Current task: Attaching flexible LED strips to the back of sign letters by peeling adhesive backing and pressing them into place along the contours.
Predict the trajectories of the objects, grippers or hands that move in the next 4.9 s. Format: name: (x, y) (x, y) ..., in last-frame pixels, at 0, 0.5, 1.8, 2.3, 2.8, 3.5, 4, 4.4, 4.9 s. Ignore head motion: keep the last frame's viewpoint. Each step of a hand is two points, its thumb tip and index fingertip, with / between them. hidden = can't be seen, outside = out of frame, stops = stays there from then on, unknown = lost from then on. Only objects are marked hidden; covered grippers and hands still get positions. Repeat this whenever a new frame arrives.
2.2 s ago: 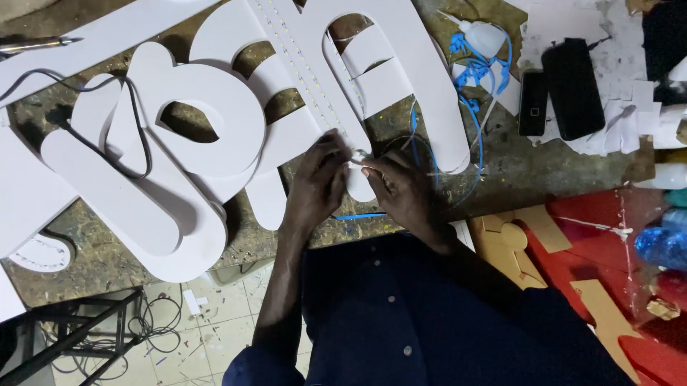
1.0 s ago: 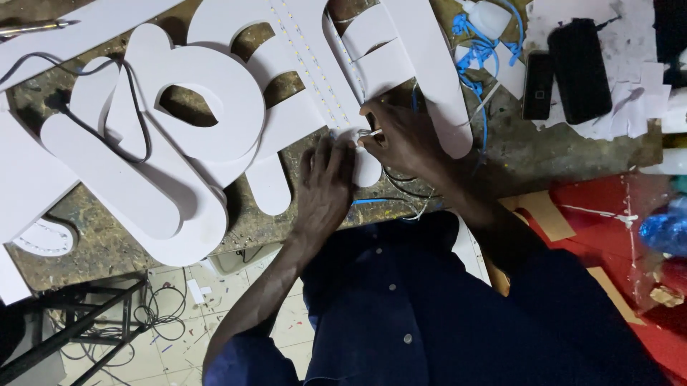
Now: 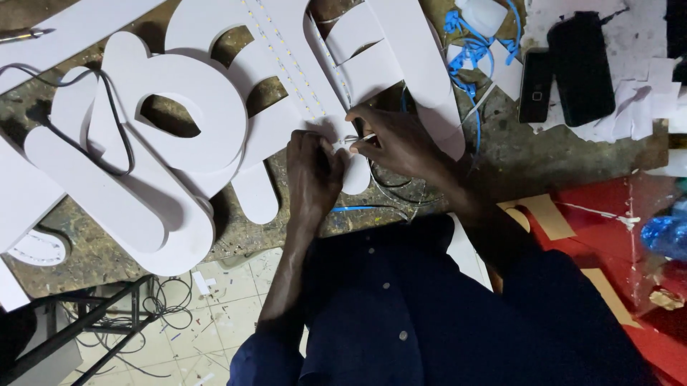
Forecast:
white letter h with LED rows: (292, 27) (299, 42) (293, 52) (298, 49) (294, 36) (293, 33) (298, 37) (304, 52) (302, 50)
flexible white LED strip: (356, 139) (343, 151) (336, 147) (336, 136) (332, 129) (335, 131) (346, 193) (351, 124) (336, 105)
left hand: (342, 154)/(326, 150) (329, 169)/(337, 147) (323, 172)/(329, 159) (336, 158)/(337, 146) (336, 167)/(338, 156) (328, 170)/(328, 160) (323, 162)/(320, 159) (331, 184)/(324, 174) (329, 185)/(326, 184)
right hand: (356, 149)/(347, 120) (353, 153)/(349, 152) (345, 142)/(340, 143) (332, 133)/(337, 139) (339, 135)/(329, 127) (345, 119)/(348, 117) (368, 205)/(353, 191) (380, 94)/(385, 95) (341, 30)/(350, 27)

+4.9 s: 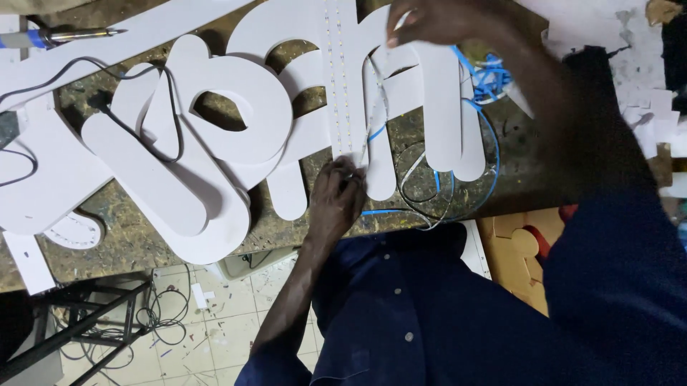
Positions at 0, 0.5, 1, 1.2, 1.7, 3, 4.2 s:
flexible white LED strip: (374, 107) (368, 134) (358, 120) (357, 119) (359, 118) (374, 121) (362, 119)
left hand: (363, 179)/(359, 178) (362, 179)/(358, 172) (362, 180)/(359, 174) (358, 177)/(361, 176) (360, 179)/(364, 178) (363, 178)/(369, 165) (361, 171)/(368, 162)
right hand: (383, 42)/(389, 41) (380, 130)/(366, 117) (354, 103)/(358, 103) (354, 102)/(358, 105) (355, 104)/(358, 107) (376, 111)/(378, 113) (356, 107)/(363, 105)

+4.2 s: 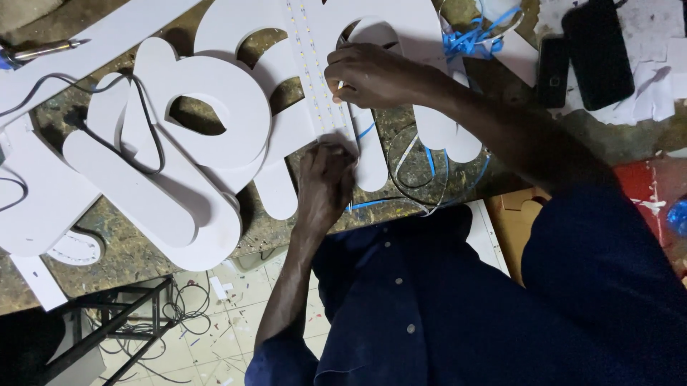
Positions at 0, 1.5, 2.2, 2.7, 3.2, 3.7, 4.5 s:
white letter h with LED rows: (320, 41) (307, 45) (309, 55) (317, 59) (322, 71) (326, 67) (329, 76)
flexible white LED strip: (343, 109) (338, 104) (335, 88) (338, 86) (336, 76) (331, 66) (337, 77)
tangled blue adhesive backing: (468, 42) (468, 42) (466, 35) (450, 21) (454, 29) stops
left hand: (347, 166)/(354, 155) (355, 157)/(360, 134) (352, 159)/(352, 143) (358, 160)/(352, 129) (349, 119)/(345, 96) (342, 84)/(319, 58) (316, 80)/(312, 89)
right hand: (337, 97)/(344, 94) (348, 88)/(334, 85) (330, 48)/(328, 58) (329, 48)/(327, 54) (328, 45)/(325, 53) (322, 44)/(316, 50) (336, 36)/(328, 36)

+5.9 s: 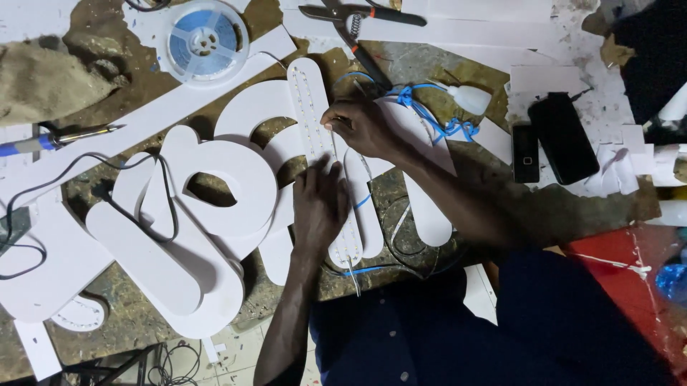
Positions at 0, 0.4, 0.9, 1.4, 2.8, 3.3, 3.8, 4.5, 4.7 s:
white letter h with LED rows: (327, 150) (333, 148) (338, 154) (342, 153) (340, 158) (340, 154) (338, 146) (334, 140) (333, 141)
flexible white LED strip: (334, 148) (334, 141) (333, 136) (335, 132) (343, 143) (347, 143) (357, 133) stops
left hand: (347, 180)/(343, 162) (343, 165)/(342, 164) (337, 147)/(323, 143) (329, 132)/(324, 133) (335, 150)/(334, 146) (331, 158)/(338, 153) (367, 175)/(351, 134) (366, 158)/(356, 132) (369, 165)/(358, 131)
right hand: (323, 122)/(321, 121) (327, 122)/(323, 122) (330, 127)/(324, 127) (336, 126)/(322, 121) (371, 120)/(362, 128) (374, 123)/(368, 130) stops

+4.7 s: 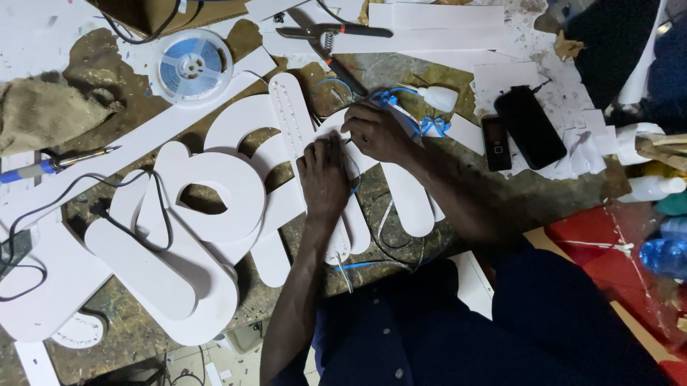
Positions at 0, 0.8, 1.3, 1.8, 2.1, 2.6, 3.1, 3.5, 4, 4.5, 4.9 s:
flexible white LED strip: (335, 133) (351, 128) (357, 130) (383, 118) (380, 120) (366, 126) (369, 133) (378, 136) stops
tangled blue adhesive backing: (427, 124) (427, 124) (427, 124) (482, 134) (505, 139) (505, 139) (505, 139) (505, 139) (505, 139) (505, 139) (491, 143)
left hand: (349, 164)/(336, 133) (344, 159)/(343, 129) (347, 157)/(346, 130) (346, 167)/(346, 129) (351, 144)/(347, 139) (352, 141)/(355, 131) (357, 161)/(357, 136) (370, 172)/(370, 134) (375, 169)/(371, 137) (372, 168)/(376, 137) (367, 139)/(363, 122)
right hand: (348, 128)/(346, 133) (366, 125)/(362, 128) (374, 131)/(366, 135) (569, 84)/(566, 76) (436, 112)/(424, 90) (396, 126)/(386, 125) (393, 139)/(386, 139) (388, 142)/(386, 140) (383, 149)/(385, 142) (380, 154)/(379, 153) (391, 158)/(386, 153)

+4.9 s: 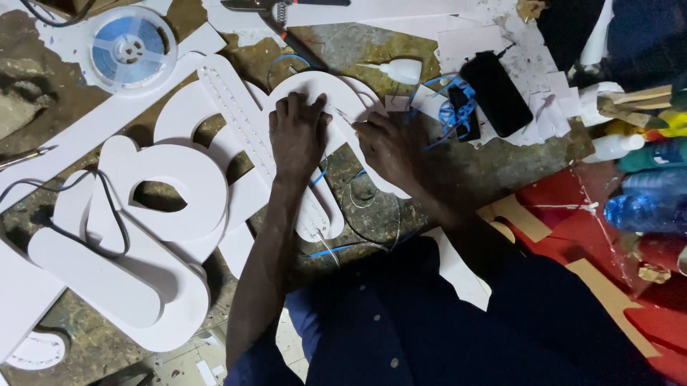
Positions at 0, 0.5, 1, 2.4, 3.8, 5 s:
white letter h with LED rows: (266, 129) (266, 129) (266, 122) (206, 125) stops
flexible white LED strip: (341, 115) (340, 114) (342, 123) (266, 88) stops
tangled blue adhesive backing: (455, 107) (455, 106) (451, 105) (430, 111) (425, 107) (425, 107)
left hand: (331, 115)/(325, 97) (332, 110)/(324, 98) (342, 101)/(317, 83) (299, 110)/(284, 99) (332, 143)/(299, 119) (335, 150)/(322, 138)
right hand: (357, 133)/(351, 128) (357, 137)/(349, 133) (375, 161)/(358, 147) (444, 147)/(433, 140) (345, 170)/(338, 163) (345, 162)/(338, 158)

